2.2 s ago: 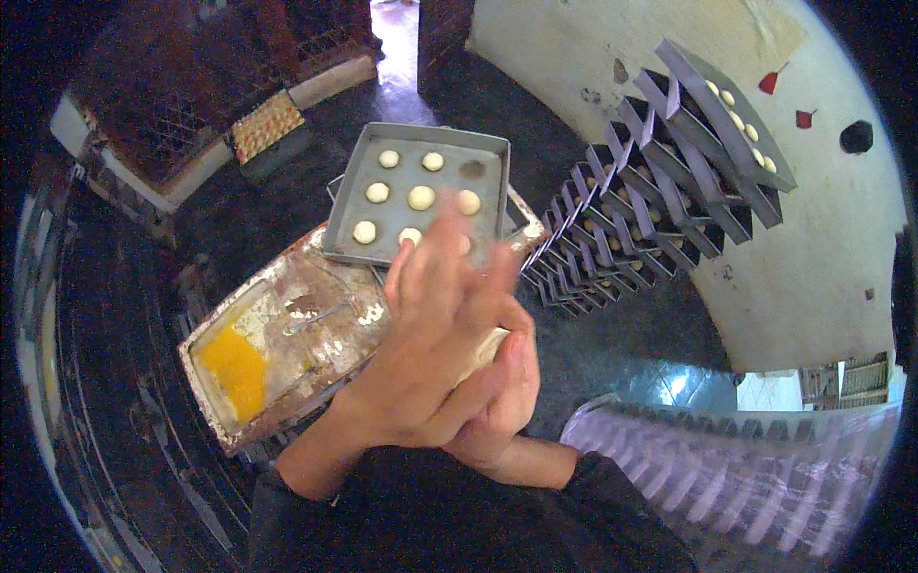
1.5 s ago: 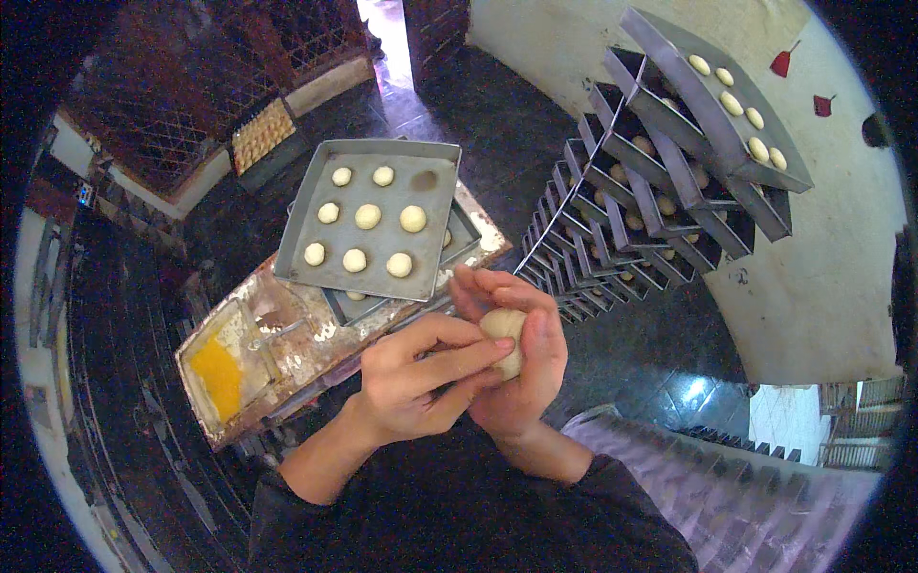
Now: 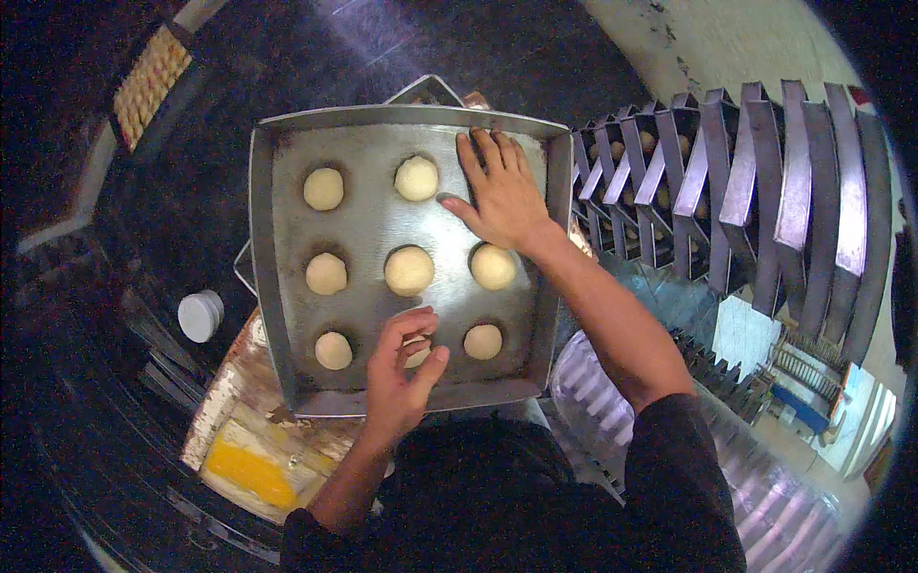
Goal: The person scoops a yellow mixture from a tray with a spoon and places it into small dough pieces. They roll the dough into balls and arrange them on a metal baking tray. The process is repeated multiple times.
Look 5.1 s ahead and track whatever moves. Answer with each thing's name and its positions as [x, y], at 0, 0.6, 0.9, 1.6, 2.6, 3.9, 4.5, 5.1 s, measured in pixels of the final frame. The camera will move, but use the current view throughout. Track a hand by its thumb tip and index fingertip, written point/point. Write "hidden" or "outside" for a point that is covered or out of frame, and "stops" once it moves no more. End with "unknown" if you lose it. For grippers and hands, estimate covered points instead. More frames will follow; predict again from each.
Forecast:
dough ball: [493, 265] [493, 265] [493, 265] [492, 280] [360, 546] [315, 561] [313, 572] outside
metal spoon: [313, 427] [313, 427] [313, 427] [313, 427] [313, 427] [322, 547] [310, 429] [317, 442]
left hand: [443, 353]/[430, 322] [469, 188]/[465, 183] [465, 180]/[457, 167] [450, 356]/[432, 334] [376, 530]/[345, 530] [329, 546]/[307, 540] [327, 552]/[305, 553] outside
right hand: [454, 191]/[469, 137] [521, 197]/[534, 179] [506, 185]/[515, 160] [491, 288]/[500, 267] [337, 425]/[318, 420] [321, 542]/[316, 545] [324, 433]/[320, 433] outside

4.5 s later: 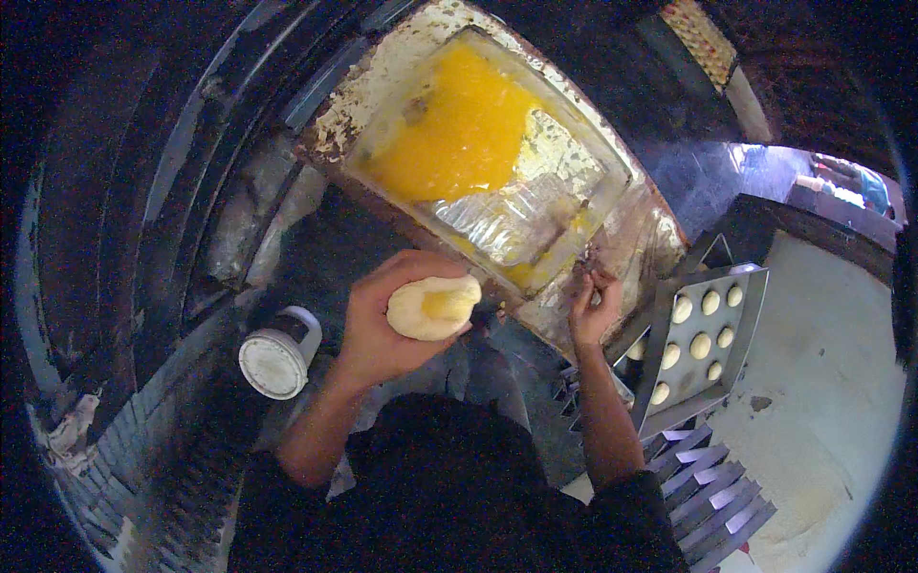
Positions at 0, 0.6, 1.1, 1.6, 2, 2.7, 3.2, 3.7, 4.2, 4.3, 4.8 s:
dough ball: [432, 307] [661, 485] [688, 555] [645, 572] outside [644, 570] [655, 446] [675, 411] [690, 378] stops
dough ball: [700, 345] [700, 345] [700, 345] [700, 345] [700, 345] [700, 345] [700, 345] [700, 345] [673, 410] [659, 435] [578, 399]
left hand: [463, 319]/[463, 276] [655, 474]/[685, 457] [672, 541]/[712, 533] outside/[655, 563] outside [633, 570]/[679, 535] [652, 440]/[665, 410] [663, 366]/[670, 344] [685, 394]/[680, 389] [673, 421]/[670, 412] [598, 416]/[605, 386]
right hand: [585, 279]/[588, 275] [634, 503]/[655, 505] [679, 554]/[692, 553] outside/[662, 527] outside [652, 563]/[654, 558] [667, 439]/[663, 429] [684, 355]/[699, 355] [681, 410]/[675, 407] [675, 425]/[664, 423] [611, 352]/[623, 341]

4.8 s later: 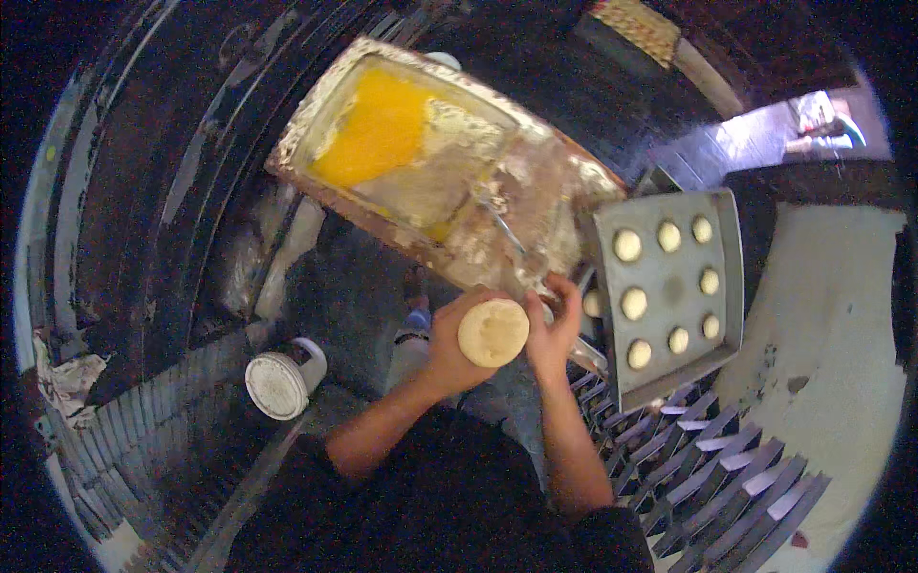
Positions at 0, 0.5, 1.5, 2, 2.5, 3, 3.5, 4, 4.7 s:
dough ball: [493, 332] [319, 278] [323, 237] [326, 230] [413, 285] [627, 477] [502, 537] [465, 560] outside
metal spoon: [502, 225] [440, 222] [342, 214] [418, 240] [504, 222] stops
left hand: [519, 348]/[512, 307] [334, 288]/[326, 249] [345, 242]/[333, 210] [345, 232]/[338, 198] [442, 301]/[438, 254] [626, 483]/[694, 449] [517, 530]/[581, 535] [486, 572]/[511, 568] outside
right hand: [540, 292]/[553, 279] [467, 231]/[455, 220] [367, 217]/[364, 209] [448, 240]/[441, 233] [466, 285]/[471, 271] [633, 488]/[666, 484] [491, 551]/[516, 562] outside/[535, 568] outside

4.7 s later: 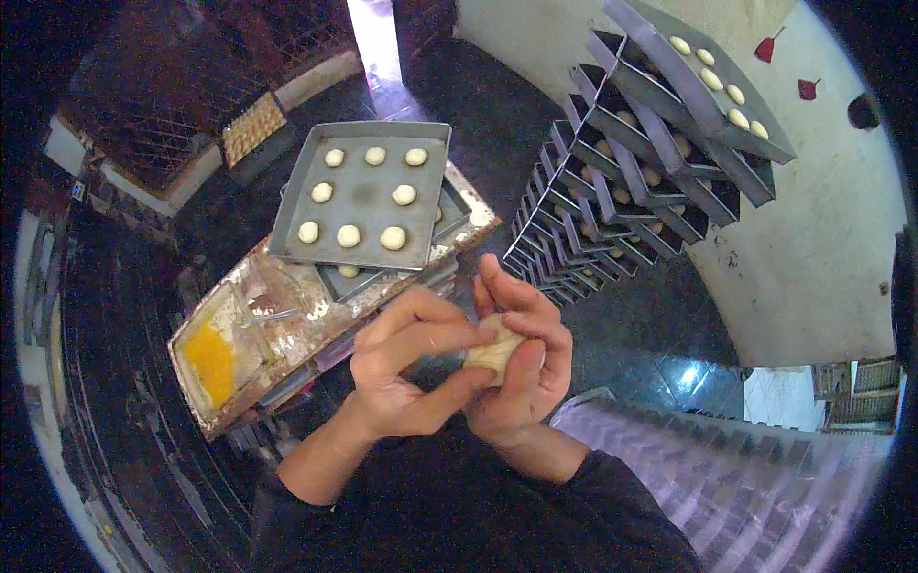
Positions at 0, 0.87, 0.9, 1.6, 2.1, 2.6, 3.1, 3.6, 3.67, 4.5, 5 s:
dough ball: [496, 348] [451, 243] [440, 240] [380, 203] [359, 190] stops
left hand: [485, 377]/[483, 330] [452, 255]/[463, 195] [445, 250]/[458, 197] [336, 249]/[332, 233] [339, 200]/[344, 202] [334, 234]/[328, 223] [354, 469]/[352, 473] [314, 452]/[314, 453] [303, 458]/[305, 460] [291, 403]/[290, 402] [279, 258]/[265, 254]
right hand: [533, 345]/[503, 315] [478, 224]/[456, 231] [467, 221]/[446, 228] [347, 208]/[355, 181] [364, 183]/[371, 171] [359, 190]/[364, 175] [335, 375]/[313, 350] [272, 358]/[260, 328] [267, 362]/[256, 332] [361, 224]/[352, 212] [397, 209]/[396, 182]

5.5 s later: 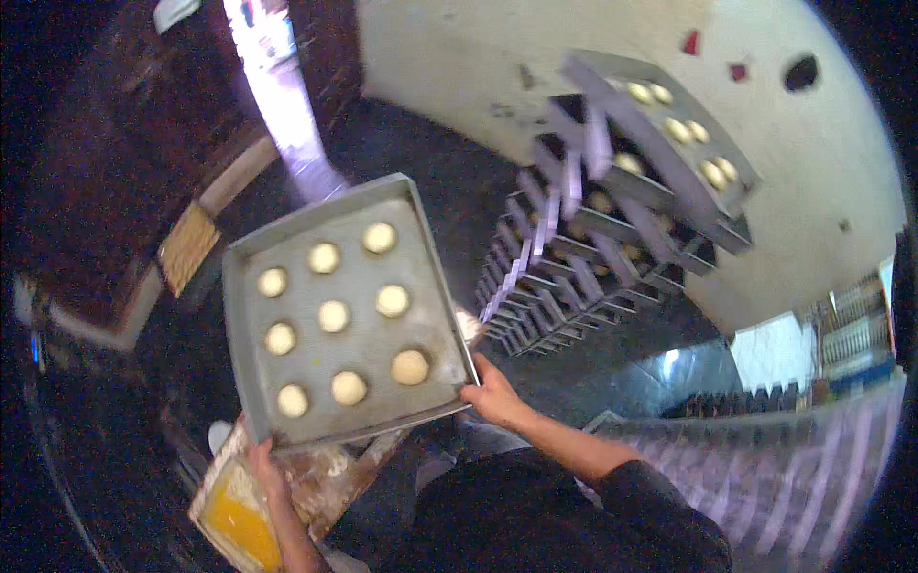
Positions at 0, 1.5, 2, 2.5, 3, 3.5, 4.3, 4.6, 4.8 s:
dough ball: [379, 238] [706, 116] hidden hidden hidden hidden hidden hidden hidden
dough ball: [392, 301] [705, 138] hidden hidden hidden hidden hidden hidden hidden
dough ball: [334, 315] [686, 116] hidden hidden hidden hidden hidden hidden hidden
dough ball: hidden hidden [347, 418] [336, 429] [366, 483] outside outside outside outside
metal spoon: [280, 486] [280, 486] [280, 486] [280, 486] [280, 486] [280, 486] [278, 535] [279, 544] outside
square metal baking tray: [341, 315] [688, 124] stops
left hand: [267, 443]/[267, 435] [561, 160]/[519, 151] [426, 485]/[415, 481] [339, 476]/[332, 475] [378, 483]/[353, 477] [309, 559]/[290, 567] outside outside outside
right hand: [464, 390]/[465, 357] [759, 240]/[743, 230] [491, 414]/[481, 402] [337, 431]/[337, 415] [350, 468]/[365, 473] [306, 475]/[295, 466] [287, 523]/[278, 527] [284, 534]/[282, 537] [265, 566]/[260, 566]

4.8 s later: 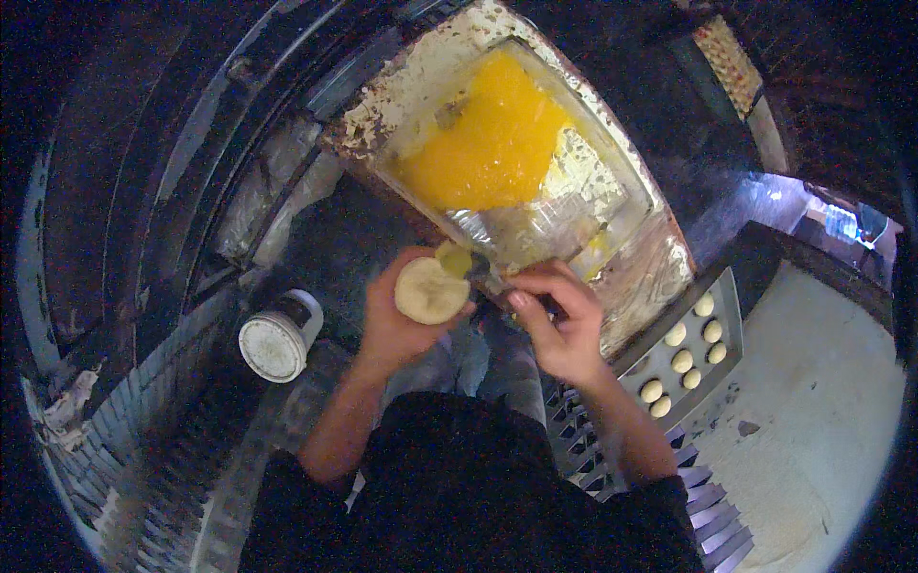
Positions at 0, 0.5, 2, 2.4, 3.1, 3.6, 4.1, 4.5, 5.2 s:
dough ball: [432, 289] [461, 310] outside outside outside [661, 571] [660, 559] [650, 508] [642, 370]
metal spoon: [491, 281] [530, 305] [596, 292] stops
left hand: [469, 306]/[450, 261] [486, 320]/[492, 277] outside outside outside [655, 571]/outside [663, 565]/[700, 544] [651, 514]/[674, 474] [565, 435]/[567, 425]
right hand: [513, 293]/[512, 279] [556, 312]/[552, 310] outside outside outside outside/[678, 571] [671, 561]/[673, 554] [665, 503]/[661, 498] [651, 371]/[657, 340]

